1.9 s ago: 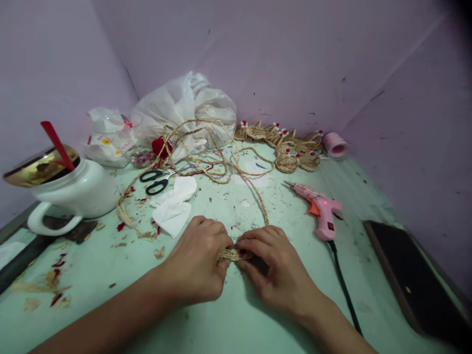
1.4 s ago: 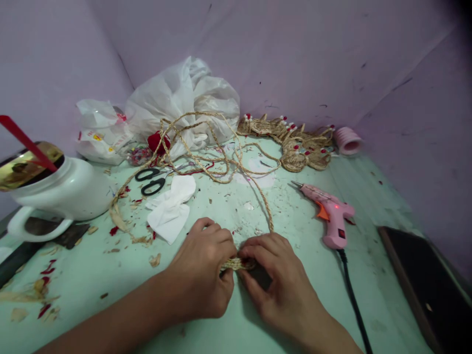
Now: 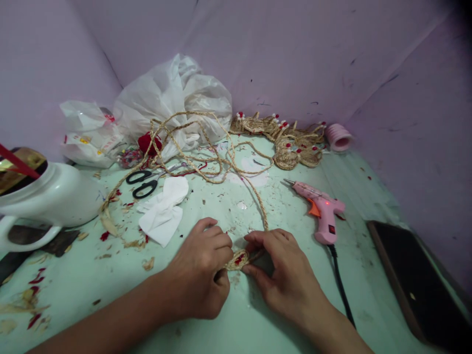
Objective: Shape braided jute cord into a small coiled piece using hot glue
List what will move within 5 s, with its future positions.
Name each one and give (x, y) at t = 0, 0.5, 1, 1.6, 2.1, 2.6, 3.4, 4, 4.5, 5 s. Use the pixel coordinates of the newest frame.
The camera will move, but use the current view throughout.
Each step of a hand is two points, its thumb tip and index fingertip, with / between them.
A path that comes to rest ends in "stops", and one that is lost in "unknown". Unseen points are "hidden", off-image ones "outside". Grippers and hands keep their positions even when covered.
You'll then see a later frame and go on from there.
small coil of braided jute cord: (236, 262) (237, 264) (235, 265) (235, 266) (238, 255) (236, 265) (236, 265) (237, 266) (229, 247) (221, 233)
pink hot glue gun: (321, 206) (321, 206) (321, 206) (321, 206) (321, 206) (321, 206) (321, 206) (318, 203) (340, 202) (331, 233)
left hand: (222, 273)/(229, 274) (224, 276)/(227, 273) (224, 281)/(228, 276) (222, 284)/(226, 277) (221, 246)/(220, 256) (221, 261)/(228, 266) (218, 280)/(225, 274) (220, 279)/(223, 275) (212, 258)/(222, 253) (206, 244)/(213, 239)
right hand: (251, 262)/(246, 243) (250, 267)/(244, 244) (250, 269)/(241, 242) (252, 271)/(240, 246) (242, 257)/(239, 244) unknown

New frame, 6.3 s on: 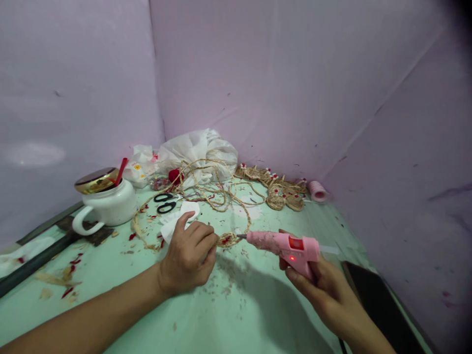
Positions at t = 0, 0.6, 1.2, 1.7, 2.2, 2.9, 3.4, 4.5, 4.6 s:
small coil of braided jute cord: (226, 240) (229, 243) (231, 247) (230, 247) (224, 256) (229, 275) (230, 276) stops
pink hot glue gun: (289, 250) (290, 250) (288, 252) (290, 247) (300, 241) (299, 246) stops
left hand: (214, 245)/(220, 243) (214, 249)/(221, 245) (216, 250)/(224, 247) (217, 251)/(225, 249) (213, 259)/(221, 256) (216, 273)/(226, 273) (217, 273)/(227, 278) (215, 277)/(223, 281) (214, 279)/(223, 281)
right hand: (286, 268)/(284, 268) (286, 268)/(288, 273) (285, 271)/(286, 276) (287, 267)/(284, 267) (295, 248)/(299, 257) (250, 284)/(248, 283) (257, 280)/(249, 288) (247, 268)/(247, 270) (249, 270)/(242, 272)

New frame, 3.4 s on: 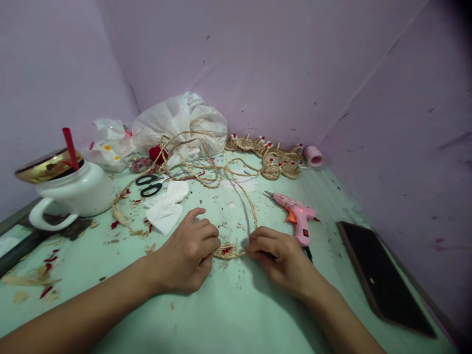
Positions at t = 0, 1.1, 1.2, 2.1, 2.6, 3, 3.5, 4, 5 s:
right hand: (254, 252)/(246, 261) (243, 241)/(243, 243) (245, 243)/(238, 246) (244, 249)/(231, 250) (241, 252)/(231, 238) (235, 263)/(229, 239) (236, 263)/(229, 237) (235, 262)/(227, 238) (234, 266)/(225, 239)

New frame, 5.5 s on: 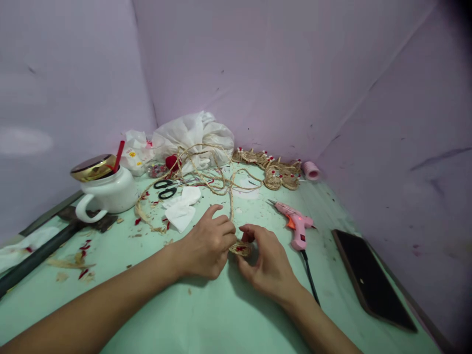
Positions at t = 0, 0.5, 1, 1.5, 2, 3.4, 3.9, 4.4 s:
small coil of braided jute cord: (239, 248) (254, 230) (243, 234) (256, 224) (236, 228) (215, 224) stops
pink hot glue gun: (296, 220) (296, 220) (296, 220) (296, 220) (296, 220) (272, 218) (271, 239) (268, 239)
left hand: (225, 251)/(235, 247) (238, 238)/(235, 225) (236, 232)/(234, 232) (240, 234)/(241, 228) (242, 233)/(238, 238) (216, 225)/(215, 235) stops
right hand: (243, 255)/(241, 232) (260, 239)/(271, 220) (249, 244)/(259, 224) (257, 236)/(269, 224) (241, 252)/(248, 232) (274, 232)/(260, 238) (273, 250)/(269, 268) (269, 251)/(272, 269)

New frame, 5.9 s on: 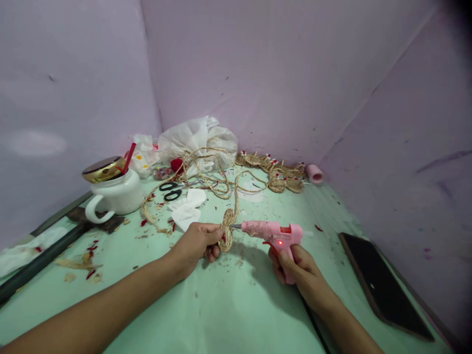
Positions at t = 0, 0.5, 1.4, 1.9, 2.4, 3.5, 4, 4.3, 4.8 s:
small coil of braided jute cord: (227, 230) (227, 230) (228, 232) (228, 232) (228, 232) (224, 232) (224, 232) (223, 239) (228, 246)
pink hot glue gun: (277, 236) (282, 234) (282, 232) (283, 231) (283, 231) (304, 222) (299, 228) stops
left hand: (231, 231)/(228, 245) (230, 231)/(227, 245) (230, 233)/(227, 245) (229, 234)/(227, 247) (230, 234)/(227, 246) (228, 233)/(224, 233) (227, 230)/(228, 234) (224, 236)/(224, 237) (219, 247)/(225, 252)
right hand: (278, 249)/(285, 267) (280, 246)/(287, 263) (281, 245)/(273, 253) (283, 243)/(280, 257) (283, 244)/(280, 256) (303, 228)/(301, 231) (249, 227)/(237, 221) (238, 244)/(236, 243) (240, 255)/(236, 261)

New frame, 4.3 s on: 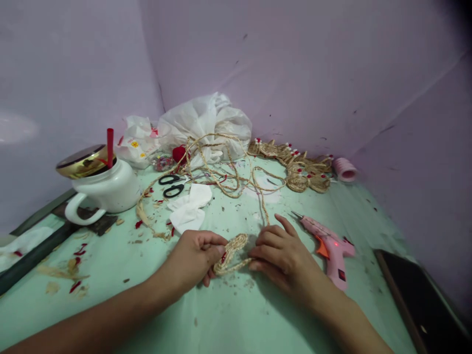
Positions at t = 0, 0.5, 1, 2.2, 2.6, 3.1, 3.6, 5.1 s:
small coil of braided jute cord: (231, 254) (236, 262) (236, 263) (237, 262) (238, 258) (240, 254) (242, 255) (243, 261)
left hand: (231, 251)/(232, 249) (226, 262)/(232, 268) (224, 262)/(228, 274) (228, 282)/(225, 280) (234, 274)/(227, 270) (233, 267)/(227, 267) (231, 264)/(228, 268) (229, 262)/(234, 263)
right hand: (250, 262)/(247, 259) (251, 278)/(246, 284) (243, 276)/(254, 286) (246, 267)/(250, 276) (248, 265)/(253, 278) (251, 266)/(247, 274) (258, 264)/(257, 272) (263, 252)/(259, 257)

